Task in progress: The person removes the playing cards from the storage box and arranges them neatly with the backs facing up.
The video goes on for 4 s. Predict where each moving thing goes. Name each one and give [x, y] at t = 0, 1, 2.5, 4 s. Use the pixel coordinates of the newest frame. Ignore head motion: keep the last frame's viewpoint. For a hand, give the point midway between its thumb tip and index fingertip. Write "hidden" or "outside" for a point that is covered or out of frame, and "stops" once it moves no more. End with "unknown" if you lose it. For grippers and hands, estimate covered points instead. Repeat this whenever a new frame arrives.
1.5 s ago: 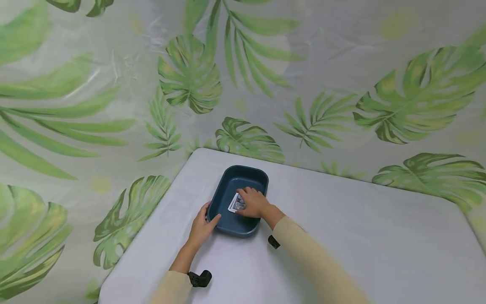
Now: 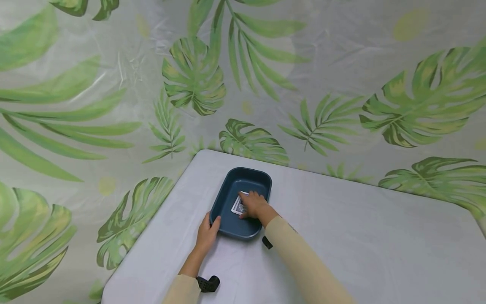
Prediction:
blue-backed playing card: [240, 205] [268, 184] [297, 222] [297, 224]
right hand: [242, 204] [265, 187] [294, 226] [295, 228]

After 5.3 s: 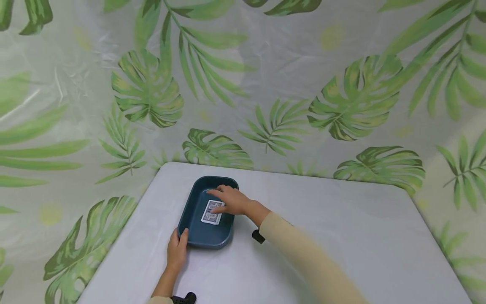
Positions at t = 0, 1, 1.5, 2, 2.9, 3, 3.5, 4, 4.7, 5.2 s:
blue-backed playing card: [213, 212] [209, 213] [209, 212] [209, 213] [211, 197] [218, 191] [272, 195] [286, 215] [287, 220] [287, 221]
right hand: [213, 202] [208, 213] [209, 212] [209, 212] [209, 198] [217, 194] [270, 199] [285, 218] [285, 223] [285, 226]

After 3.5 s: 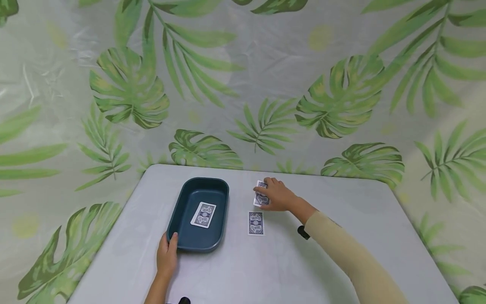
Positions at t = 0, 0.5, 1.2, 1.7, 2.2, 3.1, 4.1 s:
blue-backed playing card: [262, 194] [276, 214] [278, 218] stops
right hand: [260, 198] [275, 217] [276, 221] [276, 224] [276, 225] [259, 204] [202, 211]

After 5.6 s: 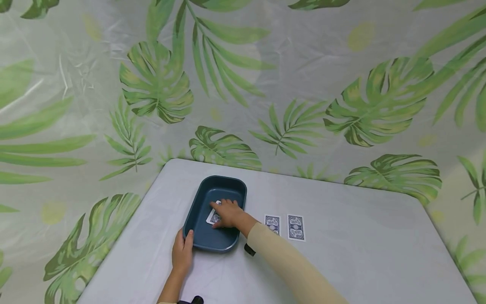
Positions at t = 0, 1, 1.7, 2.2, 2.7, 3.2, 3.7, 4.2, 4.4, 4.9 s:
blue-backed playing card: [216, 214] [214, 213] [246, 200] [308, 218] [322, 229] stops
right hand: [215, 214] [213, 211] [243, 205] [303, 222] [318, 232] stops

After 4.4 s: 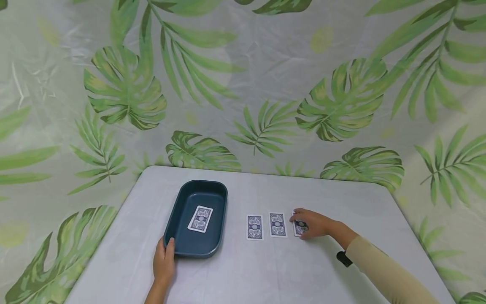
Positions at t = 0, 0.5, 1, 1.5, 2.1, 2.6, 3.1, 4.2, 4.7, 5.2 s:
right hand: [297, 228] [297, 228] [298, 227] [298, 227] [297, 224] [285, 195] [250, 183] [196, 209] [197, 216] [197, 220]

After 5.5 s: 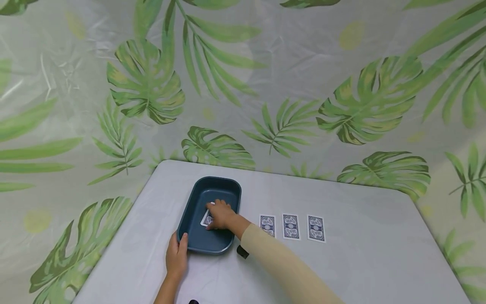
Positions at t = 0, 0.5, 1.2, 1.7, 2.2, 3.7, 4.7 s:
blue-backed playing card: [210, 215] [208, 215] [223, 192] [278, 204] [324, 217] [347, 231] [348, 234]
right hand: [210, 216] [209, 215] [221, 196] [274, 208] [320, 220] [343, 232] [333, 209]

